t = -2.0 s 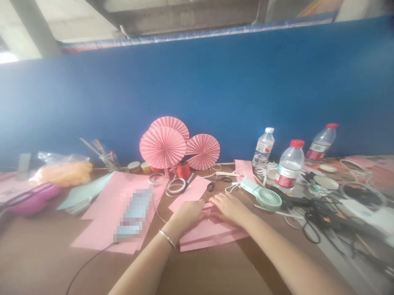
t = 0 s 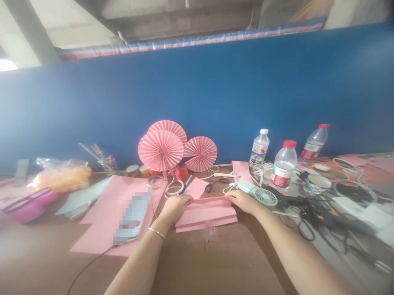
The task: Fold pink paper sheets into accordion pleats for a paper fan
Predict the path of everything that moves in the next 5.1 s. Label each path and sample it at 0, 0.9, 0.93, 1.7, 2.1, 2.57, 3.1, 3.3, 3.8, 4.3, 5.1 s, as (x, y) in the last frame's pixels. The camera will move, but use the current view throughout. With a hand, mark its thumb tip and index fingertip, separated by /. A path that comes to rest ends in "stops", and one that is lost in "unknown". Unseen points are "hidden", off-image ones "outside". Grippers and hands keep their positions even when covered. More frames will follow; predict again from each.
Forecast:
pleated pink paper: (206, 213) (203, 214) (203, 214) (202, 224) (196, 217) (204, 220) (211, 214) (210, 214) (208, 225) stops
left hand: (190, 200)/(192, 201) (199, 203)/(198, 209) (199, 203)/(197, 209) (203, 208)/(202, 212) (197, 203)/(195, 209) (201, 206)/(199, 211) (190, 202)/(189, 207) (190, 203)/(191, 206) (201, 212)/(201, 214) (198, 217)/(200, 221) (203, 213)/(203, 213)
right hand: (226, 196)/(227, 202) (216, 198)/(216, 190) (216, 198)/(216, 189) (208, 208)/(209, 207) (221, 194)/(220, 197) (216, 199)/(216, 206) (225, 197)/(224, 201) (224, 196)/(221, 200) (221, 208)/(218, 210) (217, 220)/(218, 218) (217, 210)/(214, 211)

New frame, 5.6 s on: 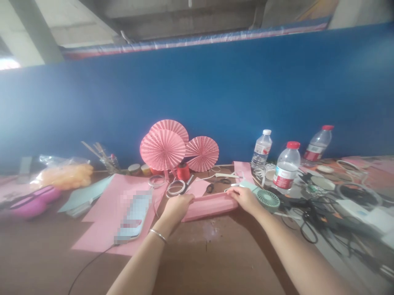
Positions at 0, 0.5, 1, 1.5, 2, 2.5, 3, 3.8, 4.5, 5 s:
pleated pink paper: (210, 206) (210, 194) (215, 192) (218, 194) (218, 194) (219, 195) (213, 194) (220, 206) (213, 217) (209, 210)
left hand: (192, 201)/(193, 203) (193, 196)/(195, 200) (204, 209)/(210, 204) (205, 211)/(210, 190) (213, 208)/(214, 194) (215, 209)/(214, 193) (209, 204)/(208, 191) (210, 217)/(218, 200) (214, 209)/(215, 217) (211, 205)/(214, 207)
right hand: (228, 192)/(226, 195) (239, 182)/(227, 183) (215, 201)/(214, 199) (219, 205)/(214, 193) (220, 205)/(214, 194) (220, 204)/(216, 192) (224, 190)/(210, 198) (228, 187)/(225, 181) (221, 195)/(217, 194) (220, 194)/(216, 189)

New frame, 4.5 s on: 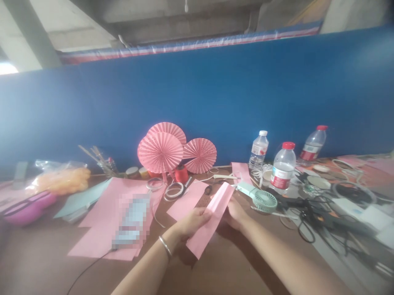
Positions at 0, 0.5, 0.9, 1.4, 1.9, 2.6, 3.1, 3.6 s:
pleated pink paper: (211, 219) (207, 212) (212, 214) (214, 211) (213, 214) (210, 213) (210, 214) (204, 216)
left hand: (212, 211)/(213, 219) (209, 206)/(212, 209) (206, 202)/(213, 206) (209, 204)/(212, 205) (212, 205)/(214, 211) (206, 210)/(206, 211) (206, 212)/(203, 212) (203, 212)/(200, 216)
right hand: (219, 197)/(215, 196) (218, 196)/(214, 191) (213, 203)/(211, 199) (213, 204)/(209, 199) (214, 202)/(211, 195) (226, 189)/(224, 192) (224, 190)/(227, 201) (207, 213)/(204, 207)

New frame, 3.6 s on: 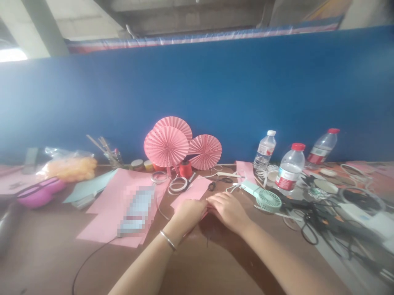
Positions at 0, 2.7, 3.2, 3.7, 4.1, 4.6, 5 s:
pleated pink paper: (207, 211) (193, 195) stops
right hand: (211, 208)/(208, 202) (223, 198)/(220, 195) stops

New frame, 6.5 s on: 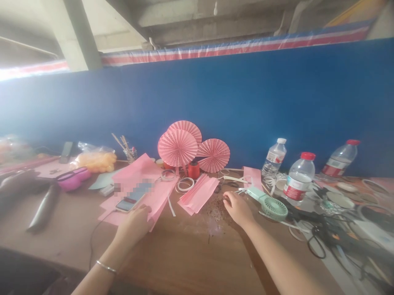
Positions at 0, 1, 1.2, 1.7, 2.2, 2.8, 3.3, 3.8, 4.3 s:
pleated pink paper: (199, 194) (199, 194) (199, 194) (199, 194) (199, 194) (199, 194) (199, 194) (203, 191) (203, 188)
large pink paper sheet: (158, 197) (159, 192) (156, 194) (155, 188) (155, 178) (209, 217) (214, 234) (233, 232) (239, 230)
left hand: (145, 222)/(149, 221) (148, 204)/(144, 210) (147, 193)/(143, 199) unknown
right hand: (227, 201)/(224, 198) (228, 201)/(225, 198) (227, 201)/(224, 198) (227, 201)/(224, 198) (227, 201)/(224, 198) (236, 190)/(227, 191) (235, 196)/(233, 190) (244, 196)/(243, 197) (245, 192)/(242, 187)

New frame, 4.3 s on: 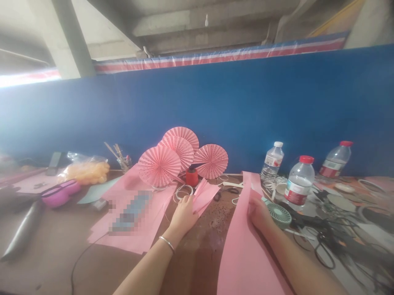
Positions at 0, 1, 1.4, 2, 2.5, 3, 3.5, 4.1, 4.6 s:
pleated pink paper: (204, 197) (178, 179) (178, 183) stops
large pink paper sheet: (244, 242) (243, 240) (241, 240) (232, 238) (222, 234) (225, 238) (231, 248) (225, 251) (223, 248)
small pink paper rectangle: hidden (197, 206) (203, 198) (200, 197) stops
left hand: (194, 212)/(196, 197) (172, 192)/(162, 186) (200, 213)/(206, 208) (203, 224)/(207, 211) (197, 210)/(201, 199) (204, 224)/(208, 211) (199, 220)/(207, 220) (213, 222)/(217, 208) (211, 229)/(216, 211)
right hand: (248, 200)/(244, 194) (248, 199)/(244, 191) (249, 192)/(243, 192) (243, 198)/(242, 195) (244, 197)/(242, 200) (247, 193)/(235, 195) (231, 212)/(224, 210) (227, 223)/(218, 218) (223, 226)/(215, 207)

